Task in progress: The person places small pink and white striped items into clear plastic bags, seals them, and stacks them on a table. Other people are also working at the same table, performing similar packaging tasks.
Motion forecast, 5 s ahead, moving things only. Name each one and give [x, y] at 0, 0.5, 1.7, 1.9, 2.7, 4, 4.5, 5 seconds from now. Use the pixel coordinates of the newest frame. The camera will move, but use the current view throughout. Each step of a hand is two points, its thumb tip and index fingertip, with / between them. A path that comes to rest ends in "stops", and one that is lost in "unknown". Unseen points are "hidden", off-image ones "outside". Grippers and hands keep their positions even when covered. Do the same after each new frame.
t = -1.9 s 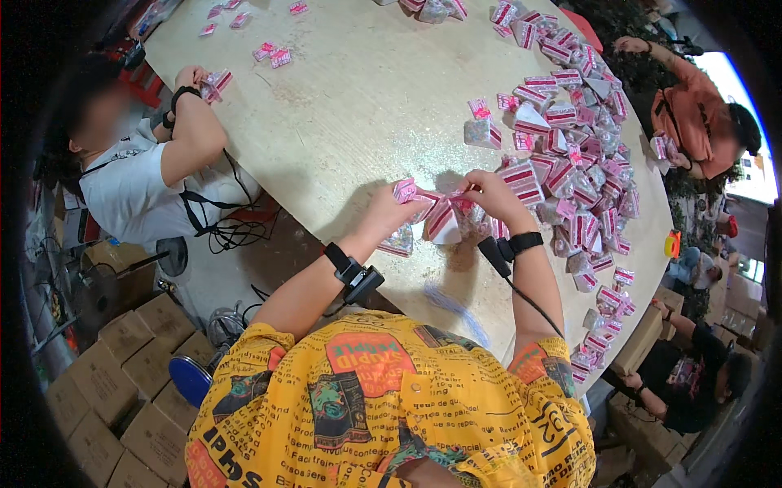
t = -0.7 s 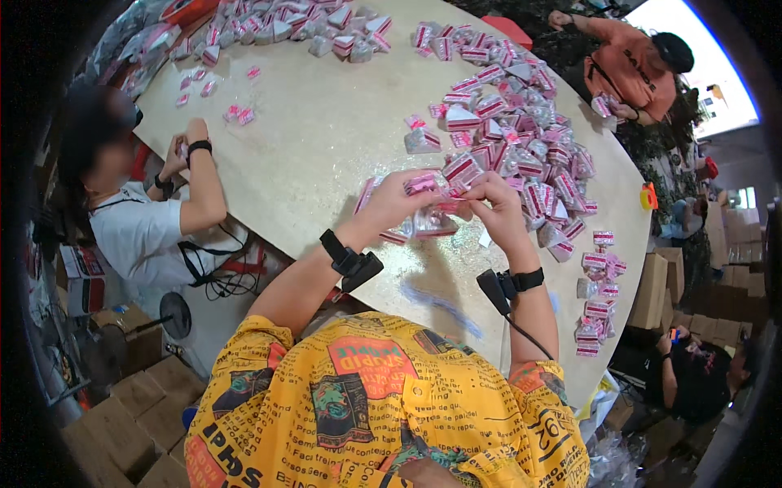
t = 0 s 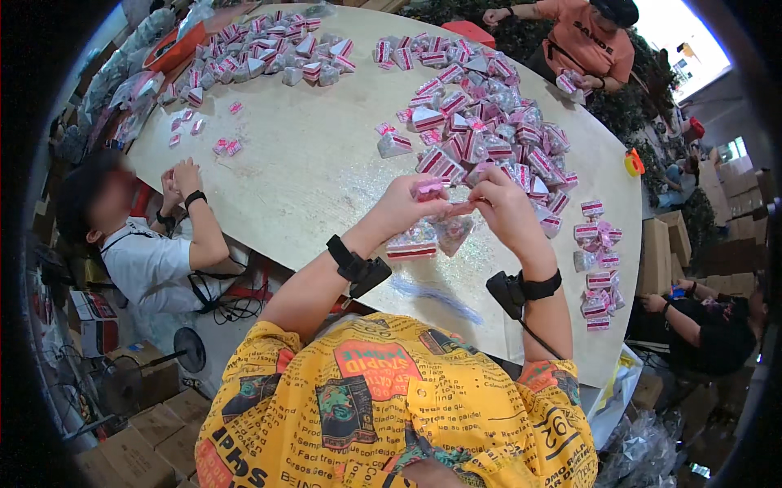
bunch of bagged pink striped cake slices: [428, 229] [435, 235] [442, 237] [440, 239] [446, 234] [385, 211] [375, 194] [407, 215]
left hand: [449, 200]/[446, 198] [425, 166]/[453, 189] [434, 167]/[456, 178] [432, 163]/[457, 175] [448, 169]/[466, 189] [413, 197]/[413, 191] [414, 199]/[401, 176] [448, 231]/[440, 190]
right hand: [478, 203]/[476, 195] [462, 201]/[459, 188] [466, 200]/[468, 196] [468, 203]/[469, 201] [474, 198]/[477, 193] [491, 171]/[500, 163] [519, 143]/[516, 139] [445, 208]/[445, 199]

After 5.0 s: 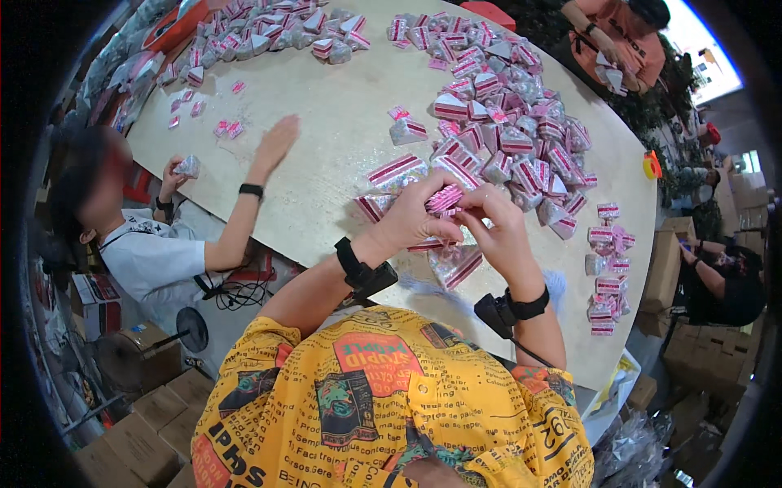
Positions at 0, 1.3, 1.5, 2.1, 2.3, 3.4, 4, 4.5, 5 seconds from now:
bunch of bagged pink striped cake slices: [422, 220] [455, 263] [422, 250] [375, 239] [370, 237] [379, 251] [398, 285] [417, 278] [427, 275]
thin pale blue string: hidden hidden hidden hidden hidden [425, 278] [441, 261] [467, 241] [457, 236]
left hand: [465, 241]/[459, 194] [466, 219]/[471, 222] [422, 197]/[430, 198] [365, 185]/[367, 190] [356, 187]/[358, 192] [374, 201]/[372, 210] [430, 253]/[435, 249] [442, 236]/[441, 245] [451, 234]/[451, 241]
right hand: [464, 215]/[464, 206] [507, 209]/[504, 191] [521, 256]/[518, 253] [421, 270]/[419, 268] [419, 271]/[418, 270] [429, 275]/[428, 274] [446, 265]/[446, 262] [472, 243]/[471, 238] [465, 240]/[463, 237]

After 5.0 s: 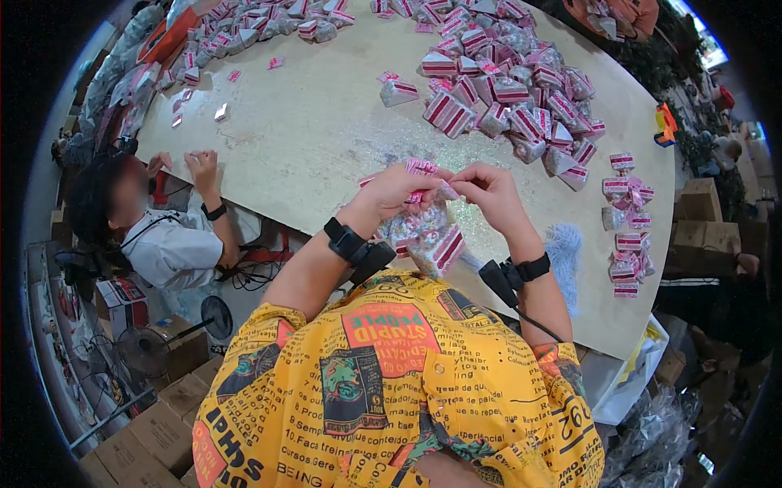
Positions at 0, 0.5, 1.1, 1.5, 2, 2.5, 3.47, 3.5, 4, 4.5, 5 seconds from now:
bunch of bagged pink striped cake slices: [419, 226] [422, 222] [420, 229] [418, 233] [416, 219] [410, 221] [405, 172] stops
thin pale blue string: [447, 183] [453, 179] [445, 177] [442, 177] [456, 177] [455, 165] [431, 133] [433, 135] [446, 136] stops
left hand: [440, 181]/[442, 188] [445, 178]/[443, 188] [446, 185]/[447, 191] [448, 191]/[452, 193] [451, 188]/[462, 187] [446, 169]/[456, 169] [428, 130]/[424, 134] [429, 130]/[425, 134] [443, 131]/[439, 134] [450, 137]/[446, 141] [449, 139]/[448, 142]
right hand: [456, 186]/[455, 184] [463, 183]/[465, 179] [455, 183]/[458, 178] [451, 185]/[456, 184] [458, 180]/[460, 173] [462, 161]/[462, 165] [437, 139]/[439, 137] [441, 139]/[443, 137] [458, 141]/[461, 139] [459, 133]/[458, 138] [458, 137]/[453, 131]

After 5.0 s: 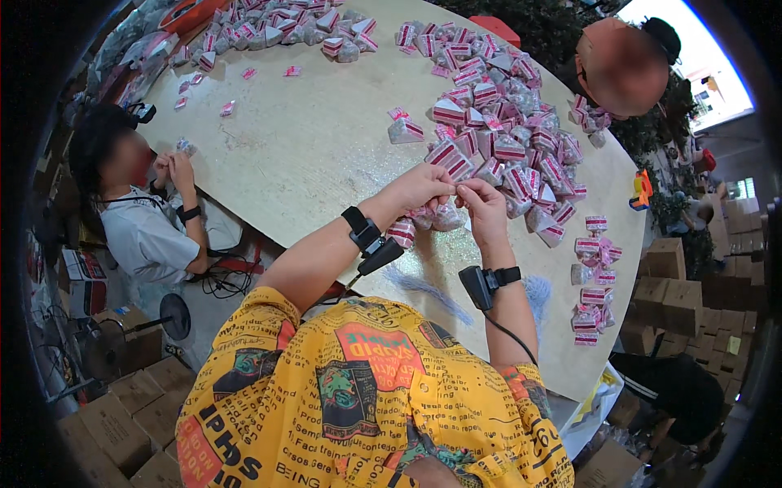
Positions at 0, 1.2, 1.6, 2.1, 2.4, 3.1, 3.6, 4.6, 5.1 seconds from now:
bunch of bagged pink striped cake slices: [425, 217] [417, 210] [415, 208] [449, 205] [525, 224] [604, 260] [600, 203] stops
bunch of bagged pink striped cake slices: [448, 159] [448, 159] [448, 159] [448, 159] [448, 159] [448, 159] [444, 158] [413, 209] [418, 204]
thin pale blue string: [455, 187] [440, 186] [436, 181] hidden hidden hidden hidden hidden hidden
left hand: [454, 189]/[452, 192] [435, 184]/[440, 188] [429, 183]/[431, 192] [425, 180]/[425, 181] [422, 145]/[420, 136] [382, 173]/[385, 171] [386, 210]/[388, 210] [381, 172]/[425, 191] [402, 182]/[424, 186]
right hand: [462, 189]/[458, 182] [444, 192]/[437, 180] [440, 193]/[438, 180] [441, 180]/[444, 180] [633, 180]/[624, 177] [635, 260]/[633, 261] [447, 166]/[435, 152] [428, 229]/[400, 224] [427, 219]/[406, 210]

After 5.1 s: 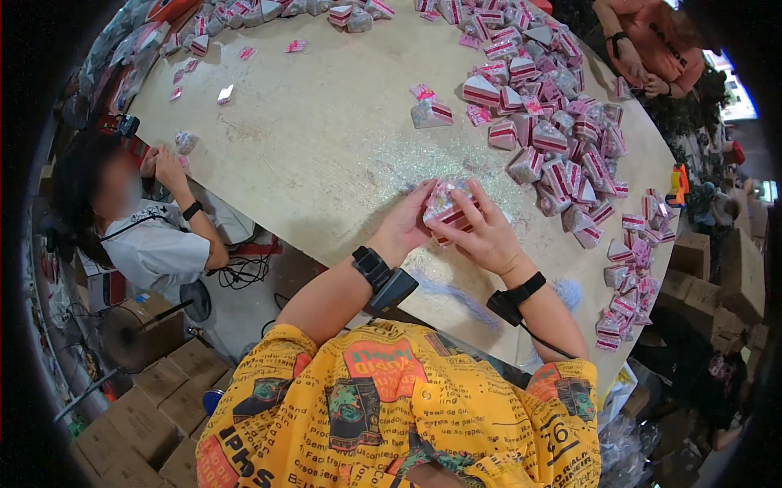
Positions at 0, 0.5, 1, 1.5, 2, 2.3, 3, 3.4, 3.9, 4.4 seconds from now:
bunch of bagged pink striped cake slices: [447, 210] [408, 166] [421, 211] [415, 193] [362, 192] [363, 196] [406, 148] [445, 257] [474, 272] [467, 268]
left hand: [429, 179]/[453, 184] [408, 146]/[407, 141] [402, 152]/[434, 169] [386, 148]/[406, 159] [349, 150]/[372, 169] [362, 161]/[377, 174] [456, 171]/[457, 149] [484, 231]/[492, 226] [505, 238]/[512, 230] [508, 244]/[506, 233]
right hand: [457, 230]/[433, 223] [480, 207]/[497, 174] [459, 162]/[483, 128] [443, 190]/[469, 162] [472, 116]/[480, 121] [485, 118]/[489, 123] [511, 181]/[510, 172] [494, 215]/[480, 199] [514, 233]/[514, 223] [514, 225]/[518, 224]

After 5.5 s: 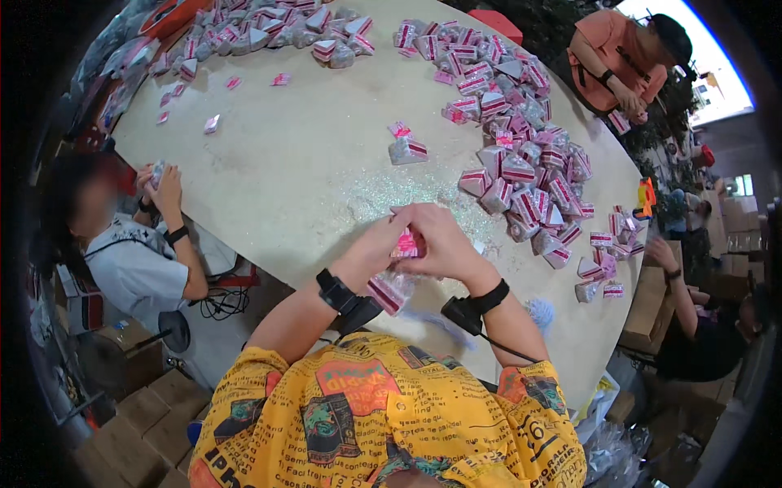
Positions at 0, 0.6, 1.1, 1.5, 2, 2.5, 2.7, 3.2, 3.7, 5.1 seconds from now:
bunch of bagged pink striped cake slices: [397, 271] [389, 242] [365, 231] [372, 231] [353, 227] [390, 214] [422, 242] [454, 299] [464, 317] [442, 298]
bagged pink striped cake slice: [407, 150] [407, 150] [407, 150] [407, 150] [427, 152] [441, 245] [457, 277] hidden hidden hidden
left hand: [411, 206]/[428, 218] [389, 189]/[403, 204] [395, 207]/[397, 211] [390, 209]/[393, 199] [377, 208]/[373, 204] [426, 218]/[428, 199] [439, 212]/[451, 208] [476, 223]/[492, 234] [495, 291]/[501, 270] [458, 249]/[464, 250]
right hand: [408, 251]/[410, 206] [439, 209]/[437, 174] [403, 192]/[406, 170] [390, 200]/[388, 206] [416, 163]/[417, 147] [435, 237]/[441, 201] [441, 236]/[461, 206] [474, 284]/[490, 239] [471, 299]/[488, 262] [524, 289]/[532, 276]

